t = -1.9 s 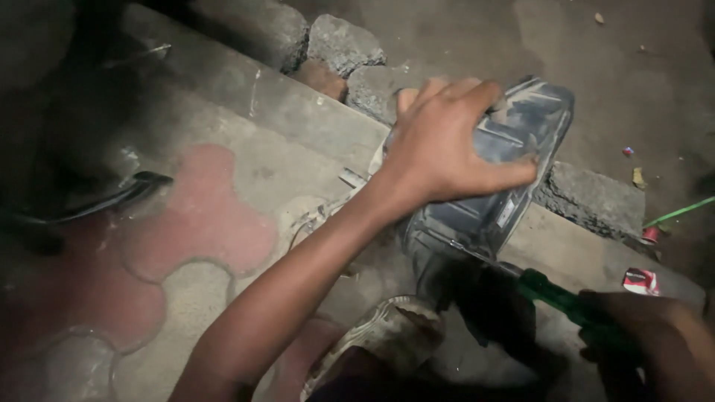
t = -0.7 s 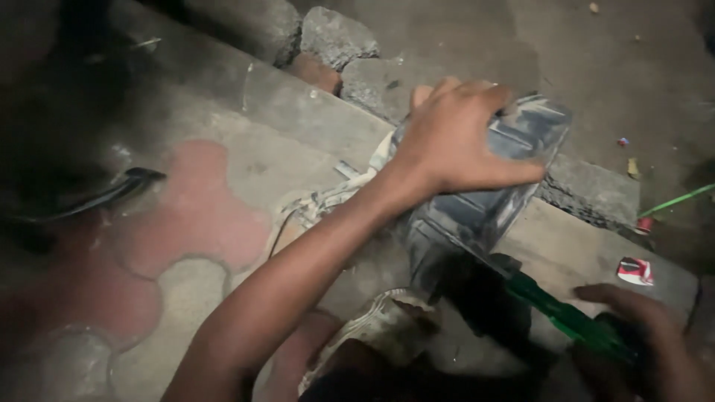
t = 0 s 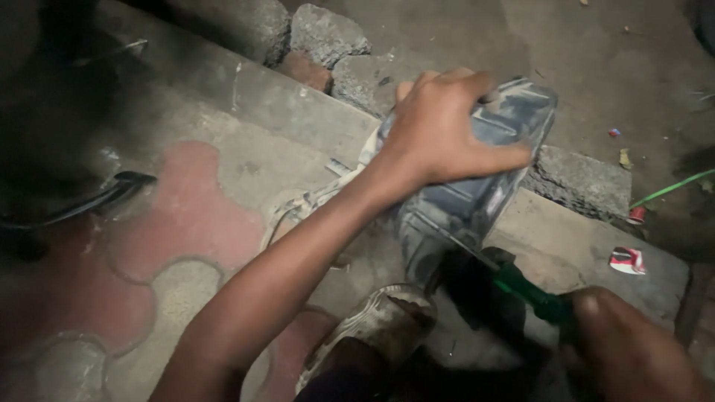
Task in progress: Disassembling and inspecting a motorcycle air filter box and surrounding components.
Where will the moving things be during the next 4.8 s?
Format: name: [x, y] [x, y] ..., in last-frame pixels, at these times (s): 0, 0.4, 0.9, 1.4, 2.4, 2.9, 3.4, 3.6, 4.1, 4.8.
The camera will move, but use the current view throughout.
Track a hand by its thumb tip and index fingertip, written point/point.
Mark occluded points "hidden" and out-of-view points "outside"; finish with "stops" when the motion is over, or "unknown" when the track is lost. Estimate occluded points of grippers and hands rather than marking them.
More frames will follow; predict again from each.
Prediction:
dusty black air filter box: [465, 179] [474, 181] [469, 183] [473, 189] [475, 200] [479, 203] [477, 219] [473, 202] stops
green-handled screwdriver: [514, 281] [507, 295] [506, 297] [500, 306] [488, 314] [494, 313] [499, 311] [490, 297] [495, 294] [506, 303]
left hand: [517, 156]/[487, 103] [521, 160]/[490, 103] [528, 173]/[505, 112] [526, 185]/[505, 120] [521, 179]/[498, 118] [532, 185]/[510, 130] [538, 206]/[528, 138] [530, 178]/[517, 104] [531, 176]/[520, 86] [527, 189]/[506, 135]
right hand: [575, 324]/[580, 323] [566, 353]/[557, 328] [548, 373]/[537, 312] [540, 371]/[540, 311] [530, 354]/[525, 361] [531, 356]/[519, 310] [536, 377]/[514, 319] [510, 372]/[500, 306] [480, 376]/[498, 287] [513, 347]/[510, 288]

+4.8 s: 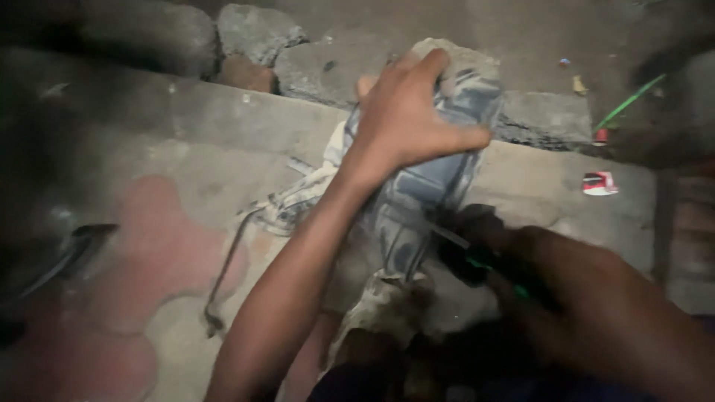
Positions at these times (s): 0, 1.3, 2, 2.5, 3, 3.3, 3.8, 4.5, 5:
dusty black air filter box: [422, 170] [417, 181] [431, 179] [424, 177] [424, 152] [395, 135] [428, 128] [405, 155] [401, 158]
green-handled screwdriver: [486, 257] [462, 273] [474, 273] [470, 265] [537, 242] [512, 238] [505, 228] [488, 203] [488, 203]
small metal screw: [333, 272] [333, 272] [333, 272] [333, 272] [333, 272] [333, 272] hidden hidden [470, 122]
left hand: [473, 138]/[437, 89] [463, 146]/[428, 65] [474, 152]/[438, 96] [467, 150]/[434, 72] [459, 110]/[433, 62] [398, 78]/[394, 56] [404, 80]/[388, 54] [404, 188]/[400, 98] [422, 151]/[412, 108]
right hand: [502, 299]/[487, 241] [516, 261]/[476, 267] [463, 310]/[455, 274] [459, 270]/[439, 281] [549, 273]/[530, 264] [516, 261]/[514, 251] [413, 205]/[410, 192] [558, 230]/[531, 221] [481, 112]/[479, 95]

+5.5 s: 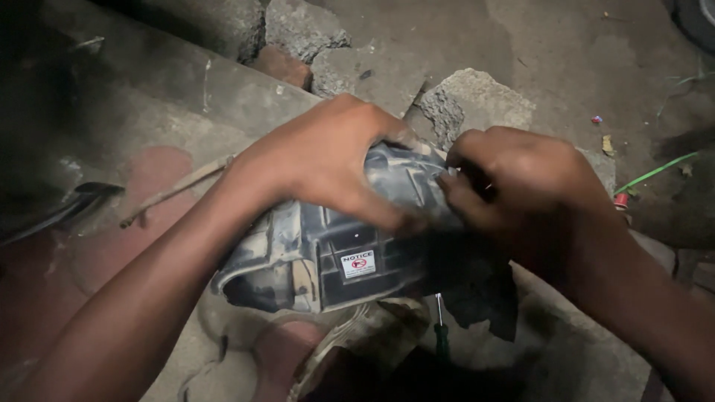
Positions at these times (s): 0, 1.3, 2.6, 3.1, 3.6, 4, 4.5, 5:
dusty black air filter box: [363, 232] [370, 219] [400, 200] [418, 212] [422, 216] [421, 217] [428, 220] [427, 218]
green-handled screwdriver: [441, 333] [441, 333] [534, 224] [529, 236] [523, 252] [517, 267] [540, 258] [540, 247]
left hand: [404, 227]/[400, 181] [412, 203]/[404, 155] [409, 191]/[420, 101] [427, 223]/[439, 123] [430, 227]/[442, 126] [434, 229]/[447, 128] [436, 235]/[451, 135] [444, 224]/[436, 123]
right hand: [451, 182]/[460, 164] [466, 168]/[476, 138] [544, 255]/[550, 248] unknown

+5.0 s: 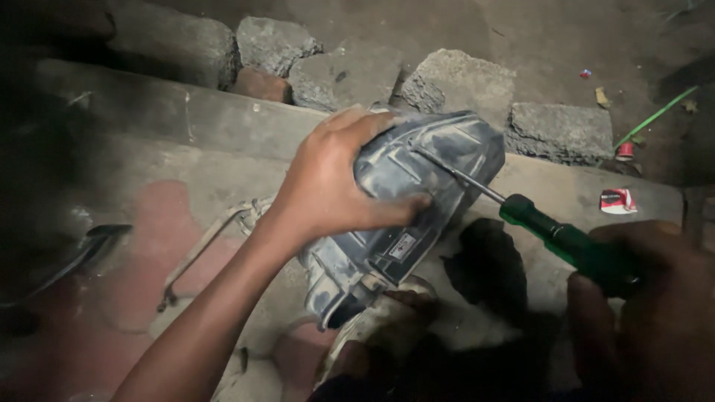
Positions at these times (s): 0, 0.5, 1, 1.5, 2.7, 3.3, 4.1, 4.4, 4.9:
dusty black air filter box: [397, 207] [400, 201] [395, 214] [399, 223] [406, 212] [413, 216] [407, 205] [406, 207] [412, 219]
green-handled screwdriver: [518, 210] [512, 208] [505, 228] [527, 229] [524, 248] [519, 264] [493, 280] [500, 260] [509, 231]
left hand: [412, 208]/[385, 117] [414, 204]/[389, 115] [418, 217]/[393, 131] [417, 236]/[396, 139] [430, 242]/[413, 148] [432, 250]/[422, 157] [421, 249]/[411, 153] [416, 248]/[411, 150] [415, 230]/[402, 135]
right hand: [582, 280]/[610, 242] [574, 273]/[581, 255] [549, 279]/[553, 241] [566, 267]/[580, 243] [544, 291]/[548, 250] [523, 300]/[531, 269] [548, 306]/[540, 290] [589, 271]/[561, 260] [534, 287]/[532, 244]

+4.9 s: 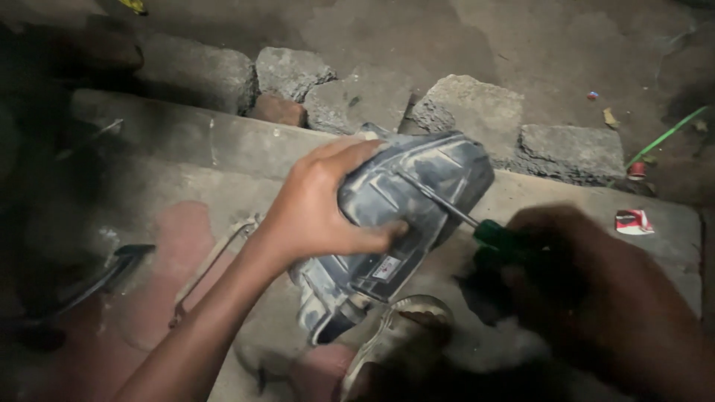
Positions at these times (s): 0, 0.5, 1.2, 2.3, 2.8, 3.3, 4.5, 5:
dusty black air filter box: [389, 223] [379, 216] [368, 211] [364, 213] [360, 213] [364, 221] [368, 219] [356, 214]
green-handled screwdriver: [489, 233] [467, 228] [473, 237] [470, 256] [486, 255] [459, 246] [462, 237] [458, 255]
left hand: [392, 233]/[377, 144] [386, 221]/[369, 144] [382, 236]/[365, 149] [388, 250]/[367, 159] [383, 259]/[369, 163] [385, 244]/[359, 148] [382, 256]/[363, 156] [384, 256]/[359, 156]
right hand: [510, 286]/[508, 244] [497, 284]/[491, 260] [507, 245]/[491, 249] [489, 272]/[489, 247] [515, 292]/[510, 256] [478, 245]/[471, 263] [484, 286]/[468, 239] [506, 263]/[461, 245]

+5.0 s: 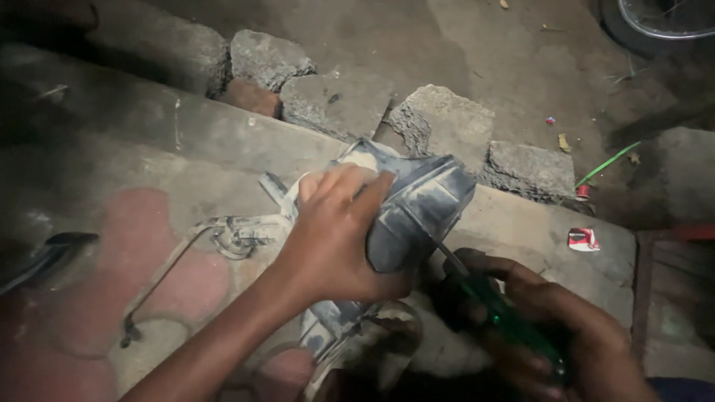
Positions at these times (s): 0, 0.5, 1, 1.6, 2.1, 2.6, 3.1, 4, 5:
green-handled screwdriver: [476, 285] [496, 273] [479, 296] [474, 293] [475, 281] [484, 278] [474, 278] [472, 282] [475, 308]
left hand: [406, 280]/[392, 176] [403, 286]/[397, 180] [404, 281]/[396, 178] [400, 278]/[390, 178] [399, 278]/[391, 178] [399, 281]/[393, 177] [400, 281]/[395, 180] [395, 286]/[388, 186] [402, 300]/[400, 194]
right hand: [528, 298]/[477, 274] [579, 298]/[515, 251] [499, 350]/[493, 292] [487, 340]/[486, 277] [511, 340]/[482, 287] [491, 317]/[499, 262] [517, 284]/[488, 315] [515, 329]/[492, 281] [495, 353]/[500, 311]

